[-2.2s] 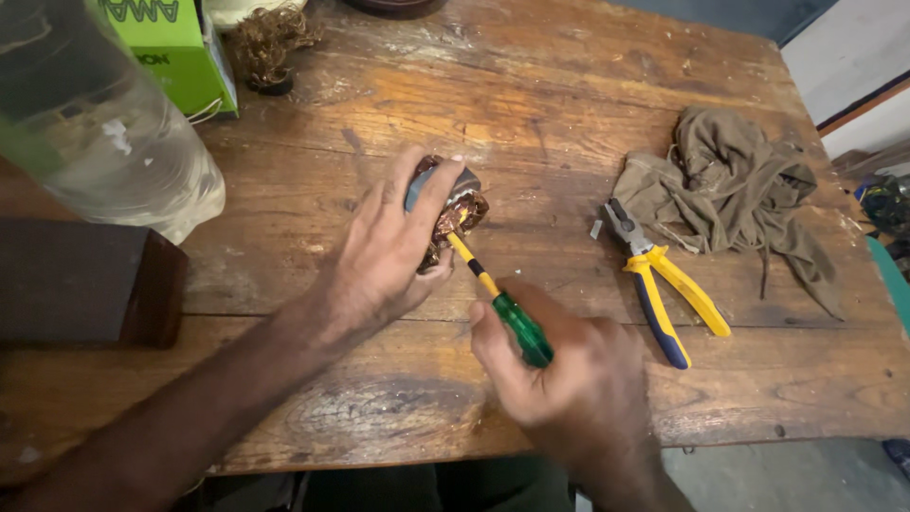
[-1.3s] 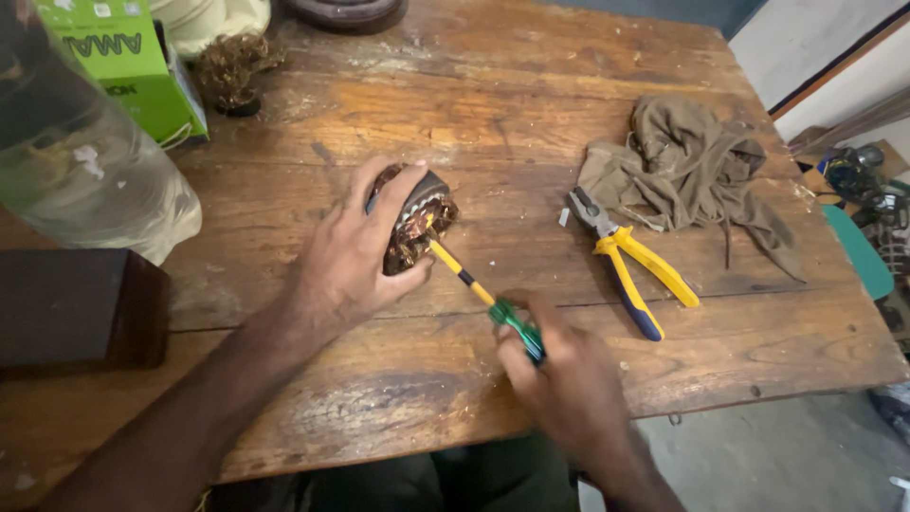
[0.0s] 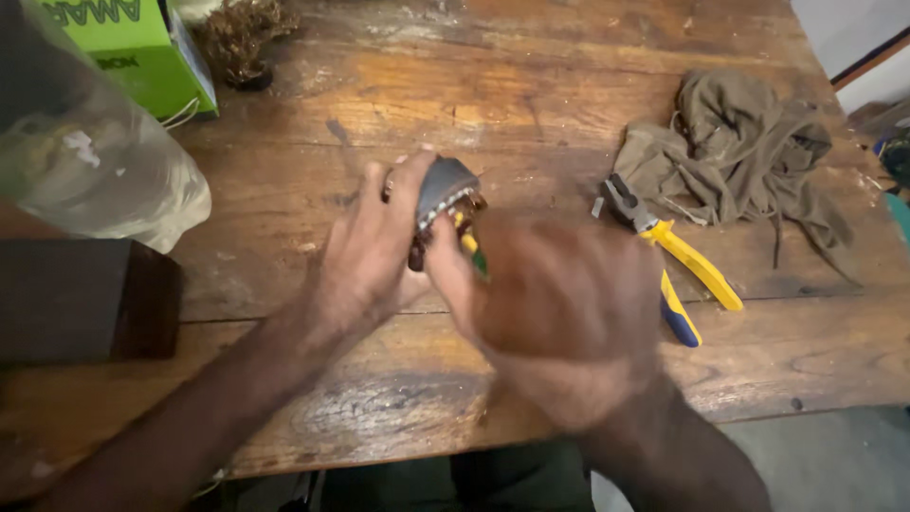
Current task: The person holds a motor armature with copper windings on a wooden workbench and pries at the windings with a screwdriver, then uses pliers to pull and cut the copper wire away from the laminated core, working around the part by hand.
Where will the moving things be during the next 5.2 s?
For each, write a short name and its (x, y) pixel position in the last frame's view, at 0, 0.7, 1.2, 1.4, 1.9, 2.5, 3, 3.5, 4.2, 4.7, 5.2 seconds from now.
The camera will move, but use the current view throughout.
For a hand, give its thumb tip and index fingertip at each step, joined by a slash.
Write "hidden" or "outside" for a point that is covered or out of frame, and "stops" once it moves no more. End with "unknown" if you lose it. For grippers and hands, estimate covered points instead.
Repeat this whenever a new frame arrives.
motor core with copper windings: (441, 203) (431, 213) (418, 212) (405, 208) (400, 214) (403, 215) (392, 215) stops
green and yellow screwdriver: (476, 256) (608, 252) (578, 216) stops
yellow-handled pliers: (660, 242) (660, 242) (660, 242) (660, 242) (660, 242) (660, 242) (660, 242) (660, 242) (660, 242) (653, 243) (688, 254)
left hand: (453, 261)/(427, 150) (436, 224)/(397, 165) (404, 202)/(401, 162) (388, 190)/(370, 182) (399, 200)/(396, 188) (395, 192)/(383, 204) (365, 192)/(382, 219) (381, 191)/(401, 213) (373, 190)/(397, 207) (392, 206)/(404, 214) (398, 192)/(413, 203)
right hand: (438, 242)/(492, 260) (626, 284)/(643, 257) (465, 302)/(473, 266) (399, 287)/(416, 235) (382, 293)/(395, 226) (383, 288)/(397, 232) (410, 295)/(410, 257) (407, 300)/(408, 278) (420, 303)/(416, 285) (644, 287)/(693, 271) (688, 293)/(715, 292)

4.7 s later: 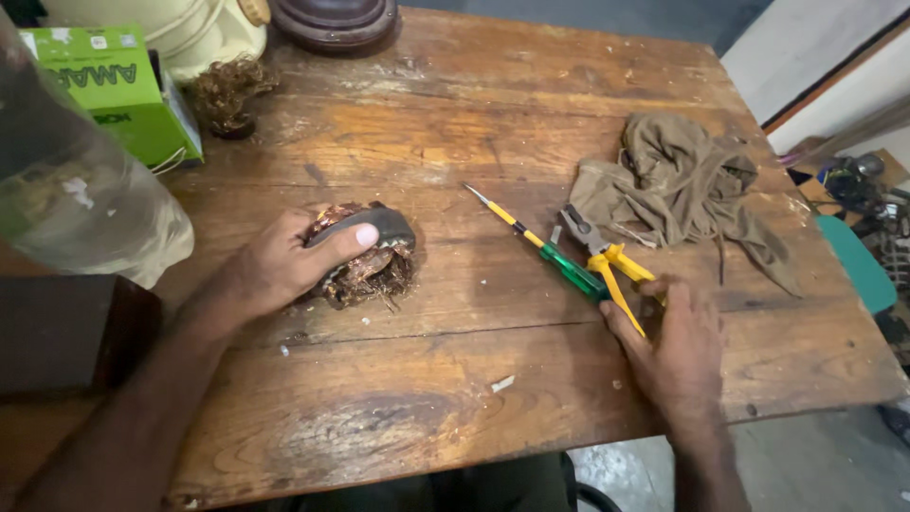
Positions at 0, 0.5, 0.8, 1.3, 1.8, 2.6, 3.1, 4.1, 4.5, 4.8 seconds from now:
motor core with copper windings: (363, 249) (362, 247) (369, 246) (370, 244) (373, 243) (377, 238) (379, 242) (364, 233) (377, 234) (381, 236)
yellow-handled pliers: (611, 266) (643, 275) (515, 344) (455, 309) (447, 304) (445, 301) (441, 282) (429, 301) (428, 308) (430, 311)
left hand: (365, 238)/(378, 247) (370, 225)/(386, 236) (376, 223)/(388, 239) (382, 224)/(387, 232) (384, 228)/(383, 237) (405, 242)/(393, 189) (398, 258)/(402, 198) (369, 217)/(371, 191) (405, 228)/(386, 196) (409, 230)/(385, 198)
right hand: (607, 307)/(650, 290) (646, 310)/(671, 308) (538, 395)/(542, 346) (503, 360)/(473, 310) (493, 351)/(464, 300) (479, 345)/(464, 299) (482, 329)/(477, 299) (447, 371)/(457, 323) (473, 341)/(489, 325) (472, 342)/(491, 317)

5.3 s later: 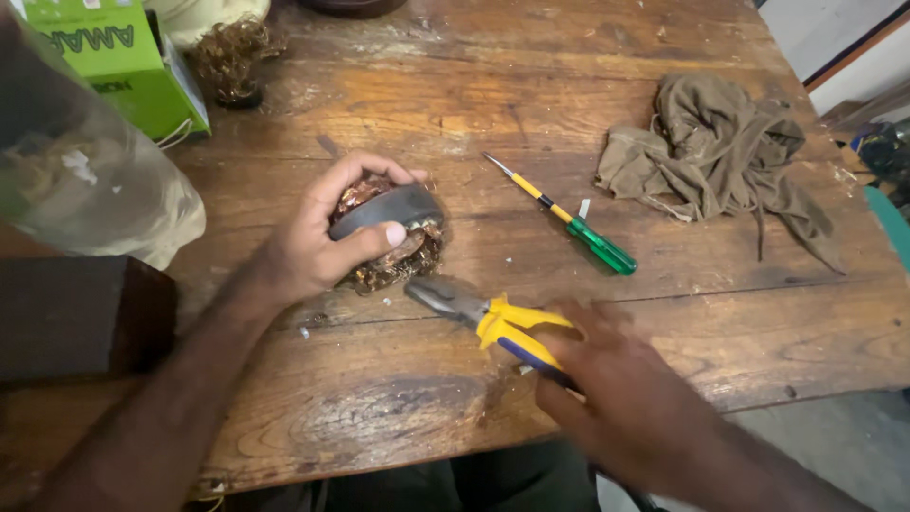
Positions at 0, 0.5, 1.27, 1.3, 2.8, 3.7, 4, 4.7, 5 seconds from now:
yellow-handled pliers: (505, 326) (453, 324) (456, 307) (456, 305) (444, 312) (453, 309) (457, 328) (575, 328) (570, 308)
left hand: (400, 233)/(406, 185) (402, 233)/(397, 183) (428, 241)/(412, 191) (428, 240)/(413, 191) (397, 221)/(399, 173) (396, 194)/(400, 177) (405, 207)/(399, 169) (391, 237)/(398, 205) (399, 236)/(410, 233)
right hand: (540, 388)/(520, 343) (489, 365)/(446, 370) (458, 370)/(475, 359) (460, 370)/(480, 357) (484, 342)/(451, 360) (488, 361)/(487, 322) (469, 394)/(480, 346) (576, 375)/(584, 334) (567, 357)/(577, 308)

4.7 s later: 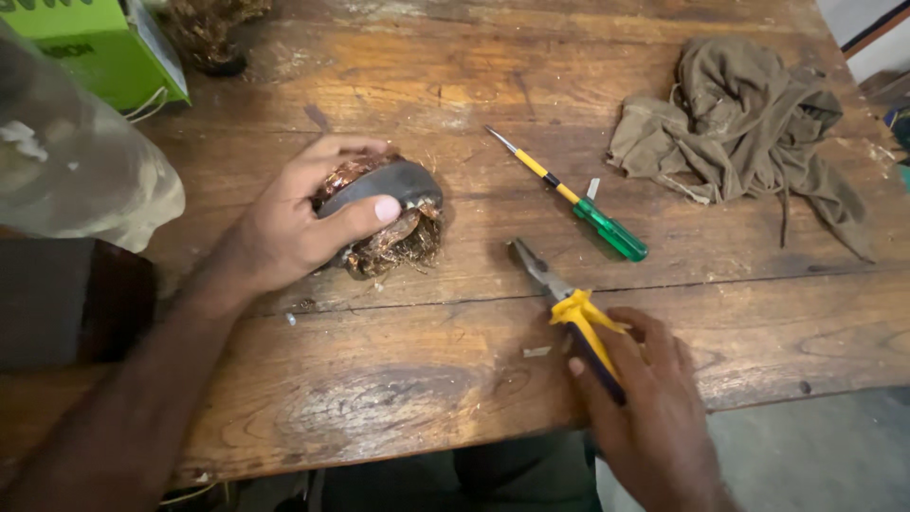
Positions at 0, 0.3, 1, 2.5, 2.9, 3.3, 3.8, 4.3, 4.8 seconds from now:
yellow-handled pliers: (579, 317) (573, 295) (566, 302) stops
left hand: (382, 218)/(390, 183) (392, 217)/(405, 214) (392, 223)/(397, 194) (397, 214)/(357, 160) (393, 217)/(360, 131) (390, 216)/(358, 134) (389, 214)/(361, 135) (393, 208)/(367, 136) (369, 220)/(356, 153)
right hand: (578, 365)/(587, 322) (569, 346)/(582, 295) (424, 268)/(419, 243) (458, 250)/(457, 232) (459, 246)/(459, 225) (455, 249)/(457, 226) (460, 245)/(459, 220) (471, 225)/(476, 206) (478, 202)/(478, 181)

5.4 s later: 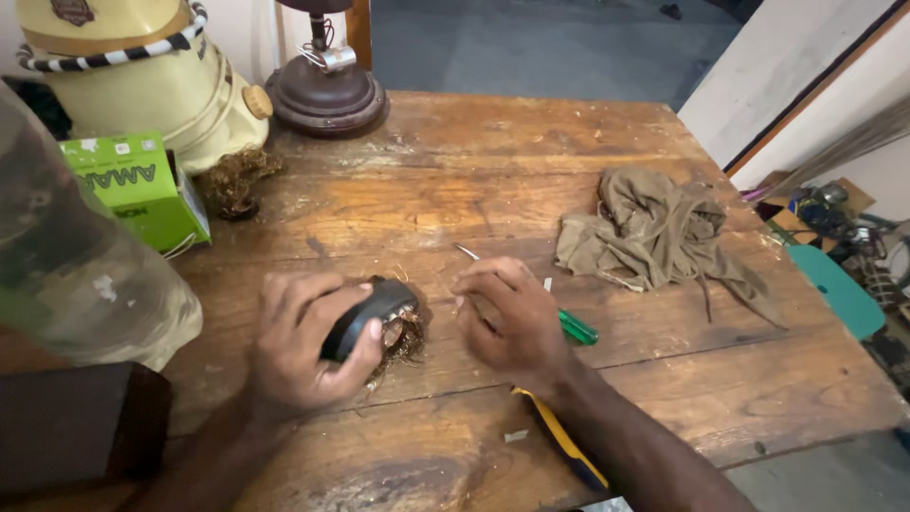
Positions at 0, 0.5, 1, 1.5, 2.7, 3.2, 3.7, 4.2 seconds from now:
motor core with copper windings: (371, 321) (375, 316) (373, 319) (378, 321) (374, 319) (366, 302) stops
left hand: (379, 324)/(362, 290) (379, 309)/(363, 258) (373, 318)/(369, 280) (384, 326)/(364, 276) (392, 321)/(379, 279) (381, 297)/(362, 264) (380, 304)/(361, 260) (373, 306)/(358, 275)
right hand: (464, 304)/(462, 290) (504, 261)/(507, 250) (485, 278)/(487, 266) (474, 296)/(472, 279) (451, 379)/(452, 369) (342, 450)/(298, 418) (456, 350)/(436, 339) (445, 347)/(446, 330)

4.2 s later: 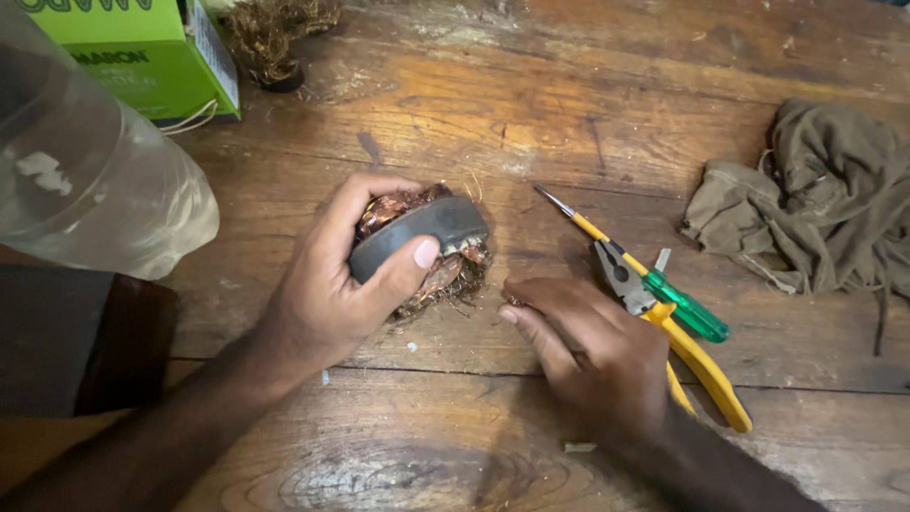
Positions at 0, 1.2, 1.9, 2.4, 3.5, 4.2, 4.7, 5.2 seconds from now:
left hand: (431, 251)/(417, 200) (420, 241)/(422, 225) (422, 243)/(425, 242) (420, 239)/(418, 257) (423, 239)/(441, 239) (407, 241)/(426, 238) (396, 239)/(408, 259) (400, 237)/(410, 261)
right hand: (511, 315)/(517, 294) (503, 328)/(504, 304) (508, 319)/(511, 299) (507, 319)/(510, 300) (464, 338)/(452, 299) (462, 346)/(441, 287) (453, 342)/(440, 290) (454, 340)/(438, 282)

